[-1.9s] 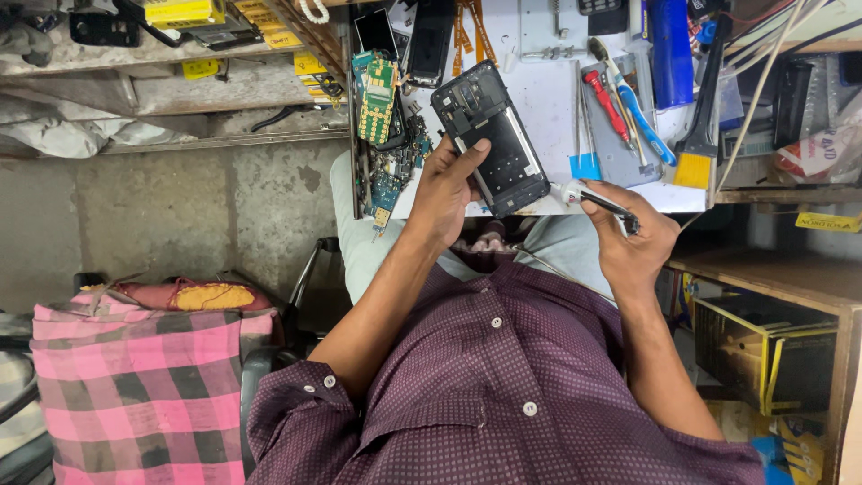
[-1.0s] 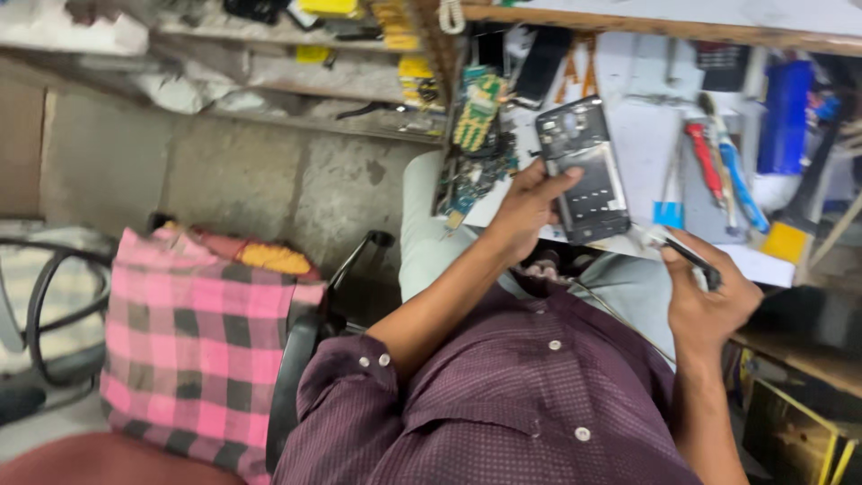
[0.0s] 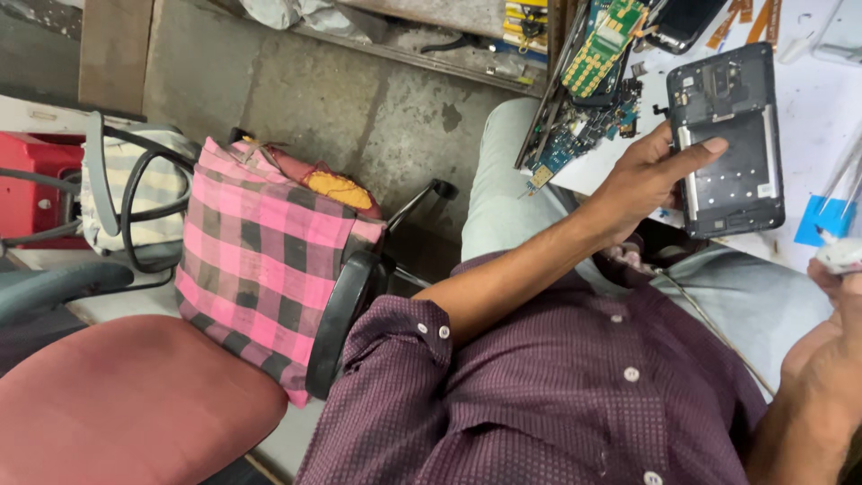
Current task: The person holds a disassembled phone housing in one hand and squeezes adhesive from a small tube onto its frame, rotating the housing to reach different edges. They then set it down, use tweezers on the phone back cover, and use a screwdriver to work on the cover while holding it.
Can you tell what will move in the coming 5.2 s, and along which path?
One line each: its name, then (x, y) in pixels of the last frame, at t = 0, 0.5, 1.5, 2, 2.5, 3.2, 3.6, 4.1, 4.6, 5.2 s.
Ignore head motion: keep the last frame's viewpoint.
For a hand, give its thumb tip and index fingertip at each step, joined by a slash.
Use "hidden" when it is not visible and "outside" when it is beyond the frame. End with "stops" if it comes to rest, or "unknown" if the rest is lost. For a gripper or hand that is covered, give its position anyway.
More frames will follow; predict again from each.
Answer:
black and white glue tube: (845, 256) (860, 274) outside (813, 268) (790, 267) (783, 268) (777, 268) (775, 271) (810, 269) (817, 269)
left hand: (713, 149)/(723, 138) (707, 151)/(712, 133) (699, 147)/(713, 109) stops
right hand: (850, 284)/(841, 270) outside/(854, 293) outside (792, 261)/(826, 248) (775, 260)/(801, 245) (772, 259)/(793, 242) (767, 264)/(783, 242) (768, 263)/(789, 244) (794, 254)/(819, 239) (798, 255)/(821, 239)

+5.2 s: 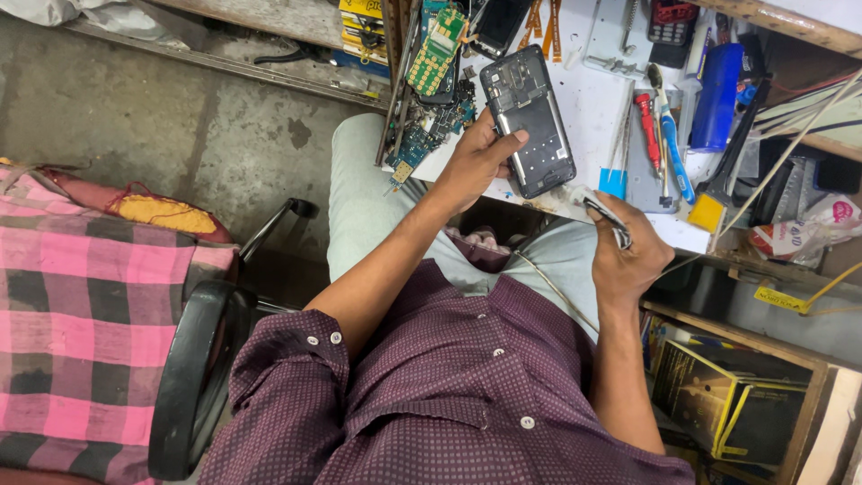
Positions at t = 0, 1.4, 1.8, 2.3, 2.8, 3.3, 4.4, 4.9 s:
black and white glue tube: (605, 216) (612, 220) (613, 219) (595, 222) (590, 223) (584, 223) (576, 224) (583, 223)
right hand: (592, 208)/(603, 193) (604, 208)/(617, 192) (598, 208)/(613, 195) (584, 213)/(597, 199) (581, 216)/(591, 200) (580, 216)/(587, 199) (568, 219)/(576, 202) (576, 217)/(583, 201)

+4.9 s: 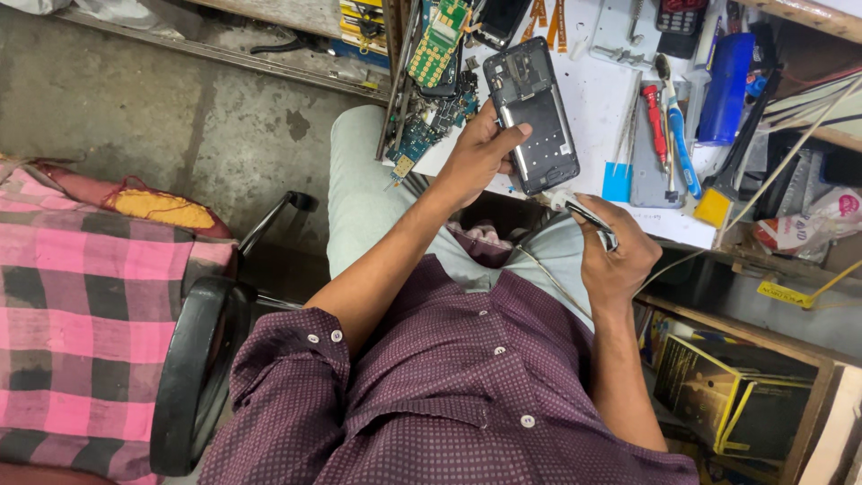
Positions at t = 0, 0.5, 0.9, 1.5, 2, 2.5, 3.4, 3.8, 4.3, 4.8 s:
black phone housing: (531, 116) (531, 116) (533, 116) (508, 29) outside (579, 86) (623, 111) stops
black and white glue tube: (587, 217) (592, 218) (677, 202) (704, 219) (709, 204) (705, 196) (607, 179) (578, 156) (490, 100) (514, 67)
left hand: (525, 129)/(526, 100) (525, 129)/(527, 100) (521, 130)/(526, 102) (436, 81)/(436, 51) (434, 92)/(440, 65) (511, 143)/(504, 117) (556, 139)/(533, 109) (580, 148)/(575, 118) (502, 75)/(510, 69) (537, 73)/(531, 50)
right hand: (579, 211)/(587, 194) (583, 211)/(595, 195) (677, 201)/(694, 176) (734, 225)/(718, 205) (720, 208)/(720, 186) (700, 203)/(719, 185) (606, 178)/(616, 161) (575, 164)/(589, 143) (598, 65)/(567, 46) (609, 35)/(616, 11)

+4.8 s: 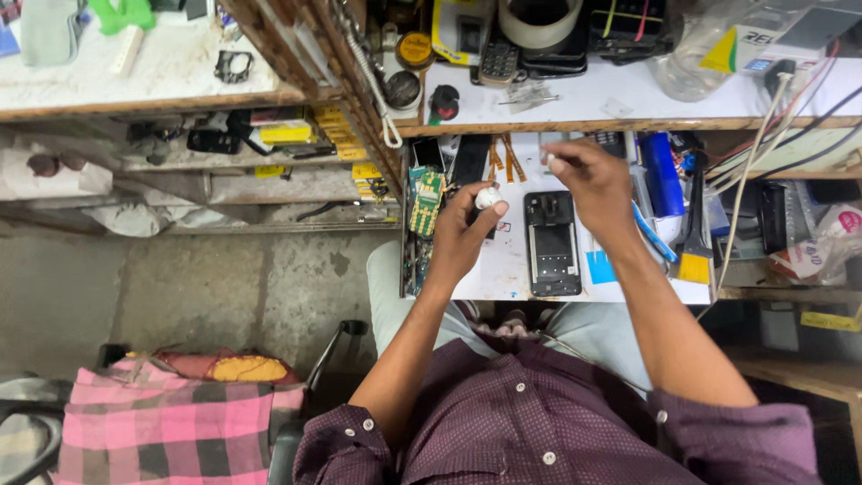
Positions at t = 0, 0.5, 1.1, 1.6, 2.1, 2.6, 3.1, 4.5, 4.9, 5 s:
black and white glue tube: (486, 206) (520, 206) (518, 210) (518, 212) (524, 217) (530, 231) (546, 268) (554, 287) (561, 279) (559, 288)
small white tube cap: (551, 160) (555, 197) (551, 198) (550, 199) (538, 209) (551, 230) (558, 271) (572, 298) (581, 286) (574, 296)
left hand: (504, 207)/(496, 190) (537, 214)/(526, 185) (535, 217)/(523, 187) (535, 219)/(524, 191) (538, 224)/(528, 196) (537, 244)/(535, 213) (551, 286)/(548, 258) (561, 312)/(554, 287) (571, 306)/(562, 277) (571, 312)/(560, 283)
right hand: (549, 168)/(547, 152) (564, 193)/(558, 189) (560, 194)/(553, 191) (556, 196)/(551, 191) (547, 204)/(541, 198) (552, 234)/(555, 224) (557, 276)/(567, 271) (574, 302)/(578, 294) (583, 294)/(586, 291) (578, 295)/(582, 292)

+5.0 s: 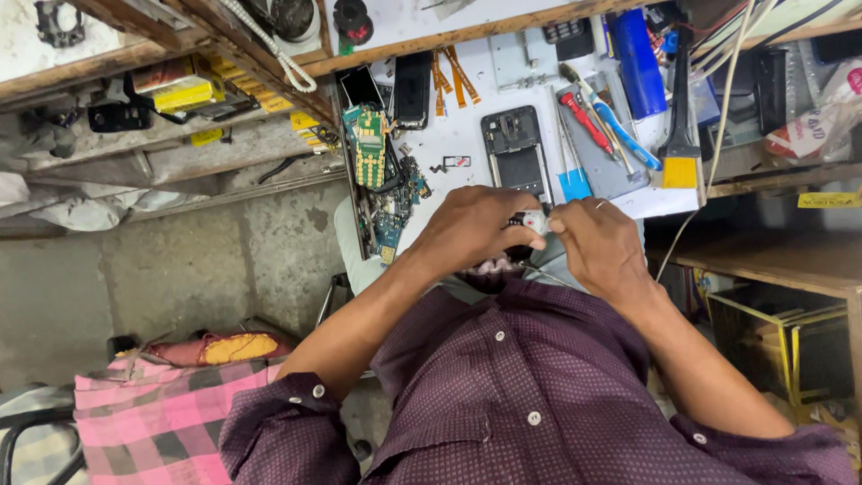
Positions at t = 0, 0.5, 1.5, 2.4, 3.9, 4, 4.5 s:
black and white glue tube: (528, 222) (534, 230) (670, 38) (663, 31) stops
grey phone back cover: (603, 158) (603, 158) (603, 158) (603, 158) (601, 145) (599, 143) (574, 159)
left hand: (546, 244)/(532, 213) (544, 250)/(538, 214) (429, 183)/(431, 168) (584, 205)/(588, 170) (601, 172)/(592, 186) (593, 172)/(586, 184) (572, 192)/(557, 206)
right hand: (554, 221)/(557, 218) (554, 226)/(560, 231) (699, 70)/(664, 93) (627, 166)/(641, 138) (599, 199)/(624, 180) (603, 196)/(628, 178) (588, 162)/(589, 135)

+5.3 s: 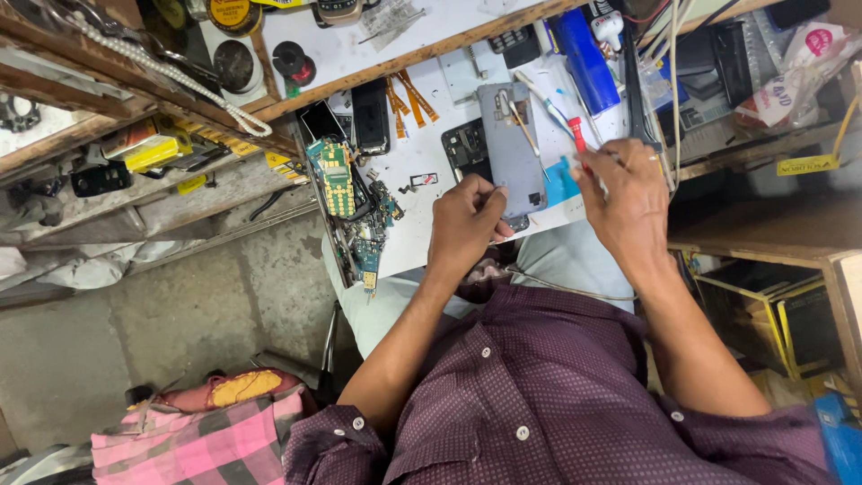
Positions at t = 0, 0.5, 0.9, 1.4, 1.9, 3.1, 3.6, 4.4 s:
grey phone back cover: (512, 150) (526, 147) (499, 142) (409, 185) (395, 220) (393, 217) (408, 223) (394, 216)
metal tweezers: (518, 138) (518, 138) (518, 138) (518, 138) (505, 135) (477, 260) (453, 267) (453, 271)
left hand: (504, 188)/(501, 204) (517, 194)/(513, 205) (492, 188)/(489, 184) (430, 235)/(415, 204) (428, 244)/(406, 217) (420, 238)/(409, 228) (418, 240)/(396, 223) (411, 234)/(390, 227)
right hand: (580, 173)/(585, 157) (553, 147)/(559, 142) (586, 132)/(596, 120) (549, 172)/(547, 153) (548, 147)/(538, 117) (495, 253)/(494, 245) (472, 249)/(475, 244) (479, 248)/(484, 242)

